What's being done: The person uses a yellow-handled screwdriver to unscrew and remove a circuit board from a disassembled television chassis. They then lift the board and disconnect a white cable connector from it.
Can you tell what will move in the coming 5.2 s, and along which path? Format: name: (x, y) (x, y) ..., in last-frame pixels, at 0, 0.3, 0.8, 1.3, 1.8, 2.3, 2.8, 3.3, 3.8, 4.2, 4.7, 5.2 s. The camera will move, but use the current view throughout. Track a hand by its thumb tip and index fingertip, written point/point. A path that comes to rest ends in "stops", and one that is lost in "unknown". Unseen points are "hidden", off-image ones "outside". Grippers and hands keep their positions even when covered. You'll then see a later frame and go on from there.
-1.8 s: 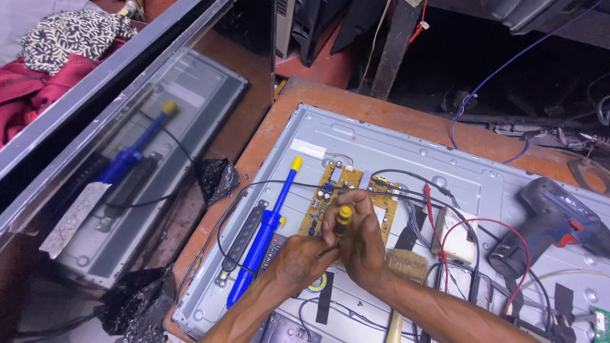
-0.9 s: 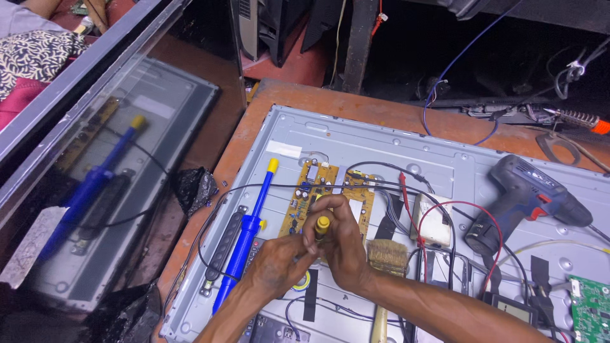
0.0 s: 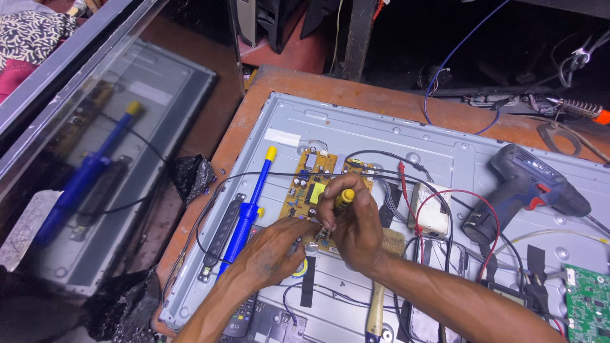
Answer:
yellow and black screwdriver: (341, 203) (343, 204) (360, 202) (360, 205) (326, 197) (310, 196) (305, 205) (297, 206) (312, 213) (312, 216) (318, 222) (338, 224)
left hand: (301, 245)/(319, 233) (313, 253)/(315, 245) (294, 242)/(303, 233) (292, 238)/(292, 234) (291, 244)/(294, 232) (290, 245)/(293, 230) (292, 243)/(296, 237) (299, 242)/(293, 237) (299, 235)/(296, 229) (297, 235)/(299, 225) (306, 236)/(298, 218) (299, 233)/(299, 231)
right hand: (361, 193)/(328, 198) (365, 192)/(331, 199) (384, 191)/(347, 195) (383, 194)/(345, 197) (345, 187)/(314, 191) (328, 186)/(298, 196) (322, 190)/(287, 212) (305, 206)/(288, 204) (320, 210)/(298, 211) (328, 202)/(298, 222) (338, 188)/(306, 234) (362, 190)/(323, 234)

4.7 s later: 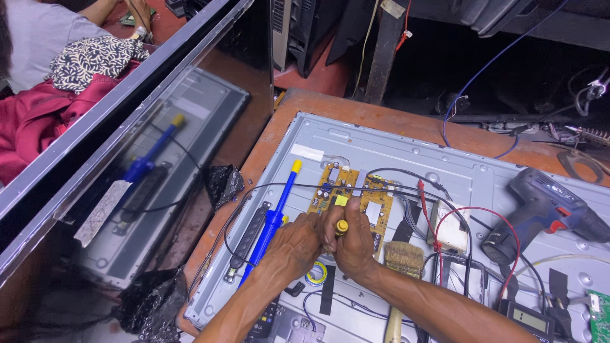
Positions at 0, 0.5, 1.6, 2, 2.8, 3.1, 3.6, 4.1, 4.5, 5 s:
yellow and black screwdriver: (340, 228) (360, 229) (406, 209) (431, 165) (433, 135) (430, 137) (430, 138) (428, 141) (421, 144) (426, 144)
left hand: (324, 247)/(317, 229) (318, 243)/(318, 241) (318, 248)/(317, 240) (366, 226)/(365, 218) (379, 186)/(401, 174) (380, 189)/(400, 175) (379, 186)/(401, 170) (403, 173)/(399, 174) (403, 172)/(398, 175) (394, 182)/(393, 184)
right hand: (361, 197)/(328, 238) (384, 199)/(346, 238) (435, 184)/(390, 211) (455, 150)/(421, 165) (451, 124)/(421, 135) (448, 128)/(419, 138) (450, 127)/(416, 143) (449, 142)/(419, 133) (437, 141)/(418, 134) (451, 135)/(410, 142)

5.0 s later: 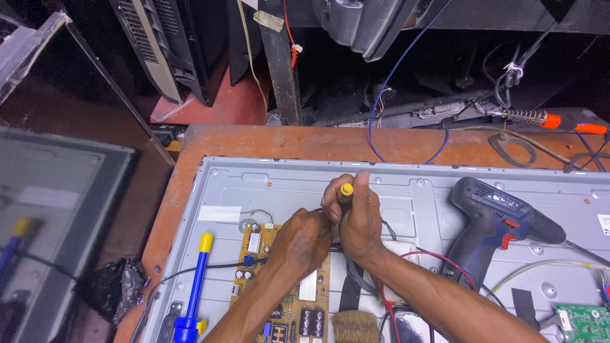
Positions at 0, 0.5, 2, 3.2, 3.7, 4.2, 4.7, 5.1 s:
yellow and black screwdriver: (345, 195) (341, 198) (381, 226) (250, 215) (223, 192) (228, 188) (223, 195) (218, 189)
left hand: (328, 230)/(328, 234) (326, 231)/(325, 230) (348, 261)/(351, 249) (264, 253)/(269, 245) (236, 229)/(248, 212) (237, 232)/(249, 222) (239, 231)/(248, 223) (239, 223)/(243, 222)
right hand: (370, 181)/(327, 194) (348, 198)/(334, 196) (411, 191)/(360, 205) (252, 219)/(242, 190) (221, 200)/(210, 176) (224, 198)/(215, 172) (215, 208)/(210, 179) (220, 206)/(202, 172)

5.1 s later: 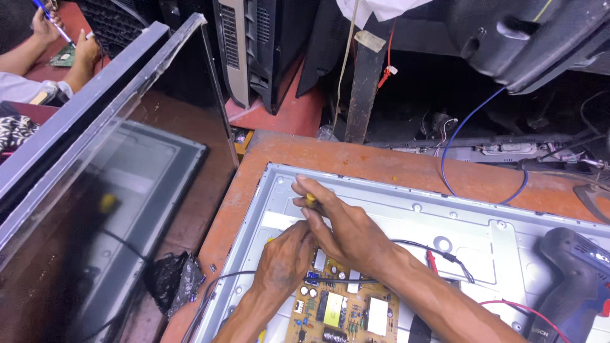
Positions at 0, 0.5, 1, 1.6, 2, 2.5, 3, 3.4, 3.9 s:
yellow and black screwdriver: (312, 201) (311, 203) (317, 215) (314, 215) (338, 206) (371, 299) (321, 254) (324, 242) (321, 236)
left hand: (307, 237)/(311, 236) (309, 240)/(313, 239) (315, 238)/(317, 227) (314, 239)/(308, 240) (306, 244)/(314, 240) (311, 239)/(311, 242) (313, 240)/(306, 241) (302, 251)/(313, 241) (311, 246)/(311, 234)
right hand: (309, 219)/(301, 182) (308, 224)/(304, 190) (308, 234)/(301, 208) (304, 238)/(305, 225) (320, 228)/(316, 209) (352, 290)/(331, 270) (338, 254)/(340, 249) (337, 244)/(341, 245) (343, 238)/(340, 244)

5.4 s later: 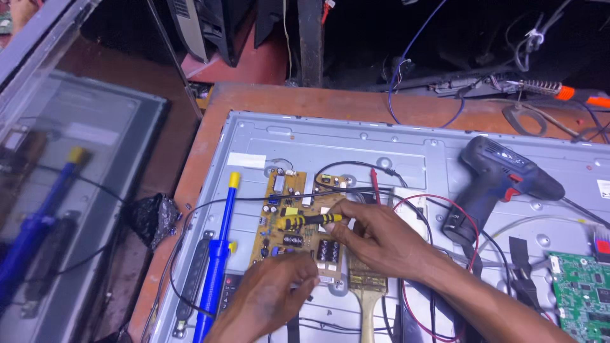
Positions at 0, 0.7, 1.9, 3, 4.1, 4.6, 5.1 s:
yellow and black screwdriver: (316, 219) (375, 317) outside (250, 321) outside (405, 334) outside
left hand: (313, 280)/(312, 281) (324, 315)/(322, 309) (272, 288)/(278, 265) (274, 280)/(279, 274) (323, 320)/(323, 310) (298, 297)/(275, 259) (279, 273)/(252, 245)
right hand: (329, 226)/(332, 234) (351, 273)/(349, 290) (290, 286)/(283, 277) (271, 275)/(260, 253) (347, 320)/(346, 266) (375, 309)/(362, 276) (331, 291)/(347, 272)

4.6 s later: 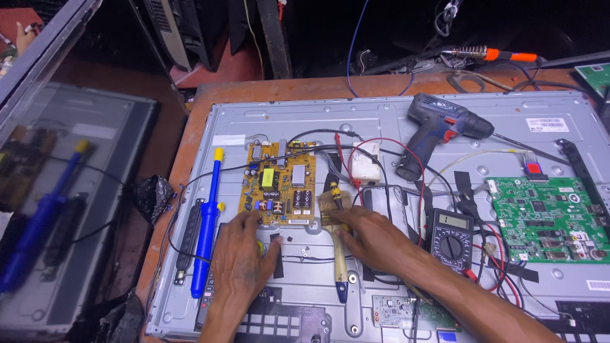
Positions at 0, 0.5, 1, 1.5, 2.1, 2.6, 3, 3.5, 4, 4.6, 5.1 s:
yellow and black screwdriver: (338, 205) (303, 248) (303, 248) (303, 248) (303, 248) (303, 248) (303, 248) (303, 248) (303, 248) hidden hidden
yellow-brown power supply circuit board: (280, 183) (278, 184) (278, 183) (288, 197) (291, 202) (289, 202) (289, 204) (293, 205) (304, 217) (319, 246) (326, 255)
left hand: (279, 239)/(257, 209) (264, 228)/(239, 207) (262, 221)/(238, 199) (267, 244)/(251, 224) (277, 255)/(263, 234) (255, 206)/(241, 208) (251, 193)/(234, 171) (270, 176)/(250, 153) (287, 174)/(271, 185) (310, 187)/(300, 172) (318, 197)/(305, 180)
right hand: (342, 235)/(331, 214) (308, 234)/(322, 219) (311, 220)/(312, 200) (327, 228)/(326, 210) (334, 223)/(334, 200) (335, 229)/(334, 212) (336, 229)/(332, 214) (340, 228)/(338, 214) (362, 224)/(353, 213) (379, 249)/(367, 235) (381, 262)/(369, 251)

